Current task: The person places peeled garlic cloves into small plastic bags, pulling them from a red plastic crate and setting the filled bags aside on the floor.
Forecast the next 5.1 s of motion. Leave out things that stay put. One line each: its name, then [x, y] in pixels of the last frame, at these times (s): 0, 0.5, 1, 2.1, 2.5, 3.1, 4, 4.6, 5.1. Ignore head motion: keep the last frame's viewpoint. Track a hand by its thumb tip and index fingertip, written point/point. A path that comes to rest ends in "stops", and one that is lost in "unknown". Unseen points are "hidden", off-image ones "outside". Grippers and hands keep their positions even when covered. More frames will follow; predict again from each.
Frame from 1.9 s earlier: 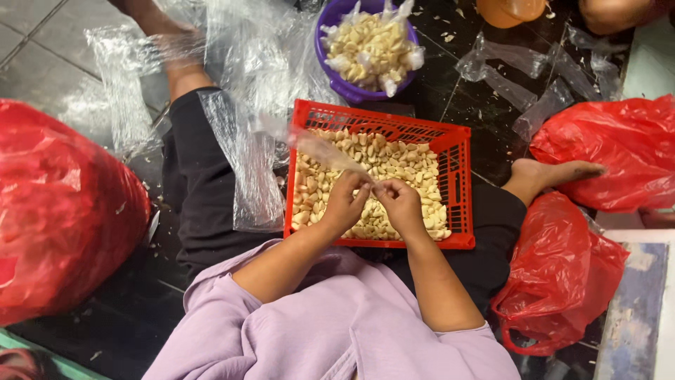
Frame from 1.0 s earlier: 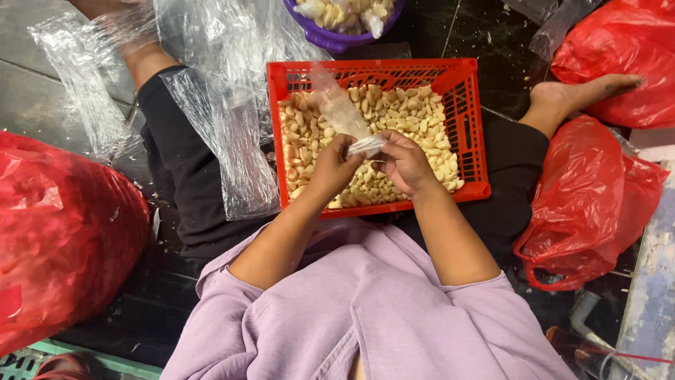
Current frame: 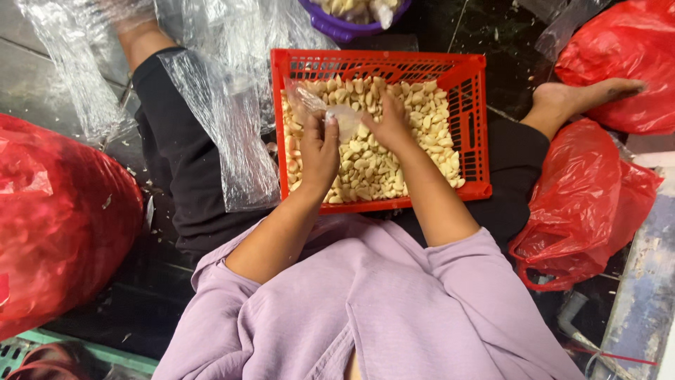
small clear plastic bag: [325, 114] [331, 114] [331, 117] [338, 122] [352, 121] [344, 120] [352, 120] [349, 123] [345, 120]
left hand: [330, 121]/[333, 118] [338, 121]/[337, 116] [345, 127]/[342, 121] [358, 130]/[353, 125] [356, 135]/[351, 128] [338, 123]/[334, 116] [350, 134]/[347, 117] [348, 127]/[349, 122] [339, 122]/[336, 112]
right hand: [356, 125]/[376, 98] [328, 194]/[339, 159] [332, 197]/[337, 170] [366, 146]/[365, 120] [362, 142]/[371, 124] [331, 204]/[343, 183] [369, 133]/[357, 106] [362, 129]/[367, 118] [333, 195]/[334, 152]

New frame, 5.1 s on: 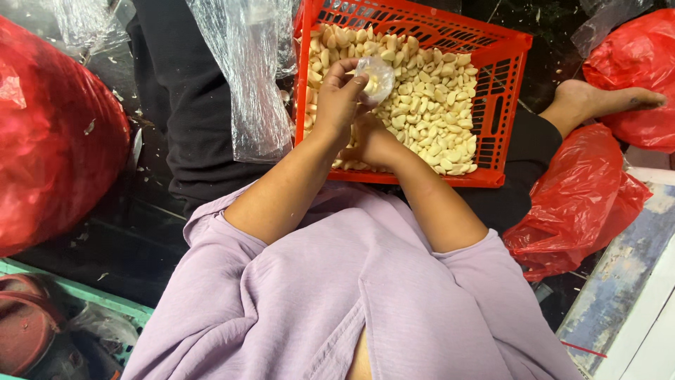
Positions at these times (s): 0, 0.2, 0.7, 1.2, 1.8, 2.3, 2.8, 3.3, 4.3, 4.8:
left hand: [367, 81]/[364, 69] [368, 82]/[365, 69] [370, 80]/[370, 69] [374, 82]/[369, 71] [371, 76]/[369, 70] [372, 71]/[374, 70] [373, 75]/[377, 68] [371, 76]/[377, 65] [362, 68]/[365, 62] [376, 77]/[373, 66]
right hand: [342, 161]/[350, 114] [355, 163]/[348, 151] [388, 104]/[389, 67] [385, 90]/[386, 76] [359, 147]/[377, 117] [372, 166]/[362, 151] [404, 98]/[398, 72] [408, 104]/[403, 88] [399, 88]/[390, 60] [376, 90]/[380, 71]

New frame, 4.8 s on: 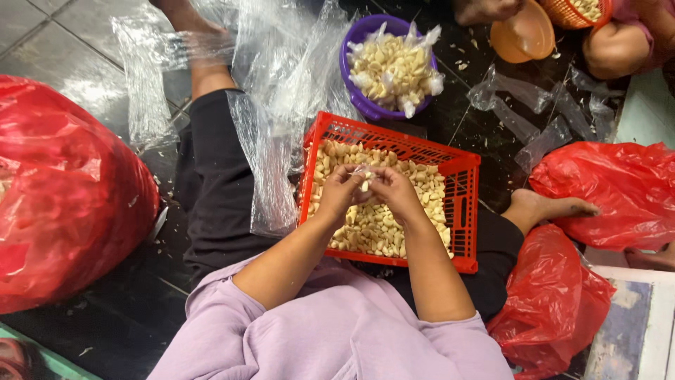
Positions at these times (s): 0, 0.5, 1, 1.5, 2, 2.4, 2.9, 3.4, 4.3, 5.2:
small clear plastic bag: [365, 179] [371, 185] [383, 188] [386, 211] [370, 212] [379, 217] [363, 216] [372, 176] [363, 184] [400, 58]
left hand: [367, 174]/[365, 167] [366, 180]/[359, 170] [392, 225]/[370, 163] [390, 232]/[391, 224] [370, 220]/[370, 210] [370, 192]/[372, 190] [373, 199]/[377, 190] [368, 185]/[370, 186] [374, 191]/[372, 190] [357, 165]/[338, 130]
right hand: [367, 184]/[370, 172] [384, 193]/[392, 179] [394, 193]/[392, 188] [431, 193]/[462, 166] [403, 225]/[403, 229] [370, 215]/[353, 206] [378, 201]/[380, 197] [364, 200]/[365, 194] [373, 193]/[377, 195] [424, 42]/[428, 48]

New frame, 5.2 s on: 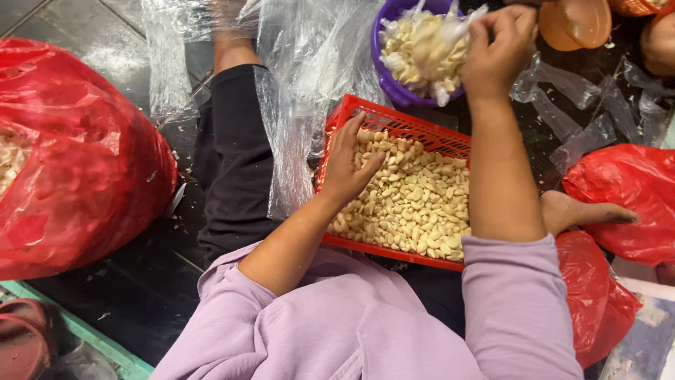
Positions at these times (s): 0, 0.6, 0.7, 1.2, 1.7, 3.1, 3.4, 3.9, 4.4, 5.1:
small clear plastic bag: [438, 40] [443, 18] [443, 18] [443, 18] [443, 18] [443, 18] [443, 18] [443, 18] hidden hidden
small clear plastic bag: hidden hidden [300, 91] [427, 133] [420, 146] [411, 146] [417, 155] [413, 161] [393, 143] [369, 125]
left hand: [384, 157]/[366, 118] [341, 127]/[335, 121] [335, 127]/[311, 109] [357, 141]/[357, 138] [403, 191]/[392, 190] [390, 174]/[392, 175] [395, 195]/[395, 187] [391, 190]/[390, 177] [377, 172]/[377, 169] [351, 160]/[343, 153]
right hand: [472, 24]/[476, 31] [291, 88]/[302, 78] [300, 76]/[307, 68] [519, 156]/[510, 147] [374, 208]/[388, 197] [395, 196]/[400, 187] [411, 192]/[408, 186] [411, 188]/[408, 192] [388, 188]/[382, 184] [346, 143]/[358, 132]

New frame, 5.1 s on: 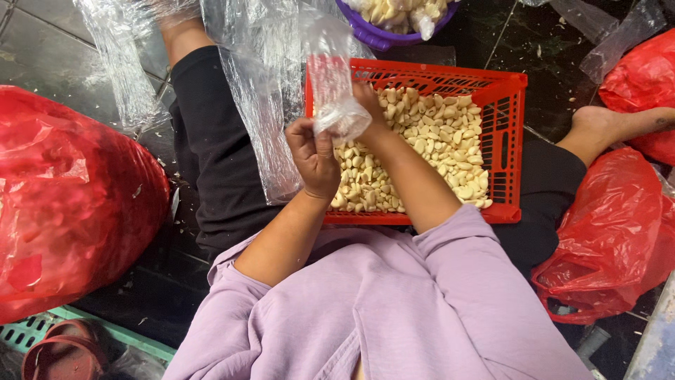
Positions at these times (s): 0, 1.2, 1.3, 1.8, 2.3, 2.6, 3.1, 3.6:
small clear plastic bag: [334, 90] [389, 102] [383, 98] [382, 96] [400, 131] [386, 132] [377, 135] [367, 141]
handful of peeled garlic cloves: hidden [394, 152] [394, 150] [377, 150] hidden hidden hidden hidden
left hand: [323, 135]/[313, 128] [376, 141]/[371, 141] [377, 141]/[374, 141] [376, 141]/[370, 136] [385, 168]/[375, 140] [370, 142]/[358, 115] [374, 140]/[360, 119] [366, 133]/[362, 125]
right hand: [324, 111]/[336, 95] [393, 160]/[389, 142] [399, 163]/[389, 136] [389, 146]/[390, 135] [392, 151]/[403, 139] [403, 134]/[409, 124] [361, 216]/[362, 180] [403, 173]/[401, 161]

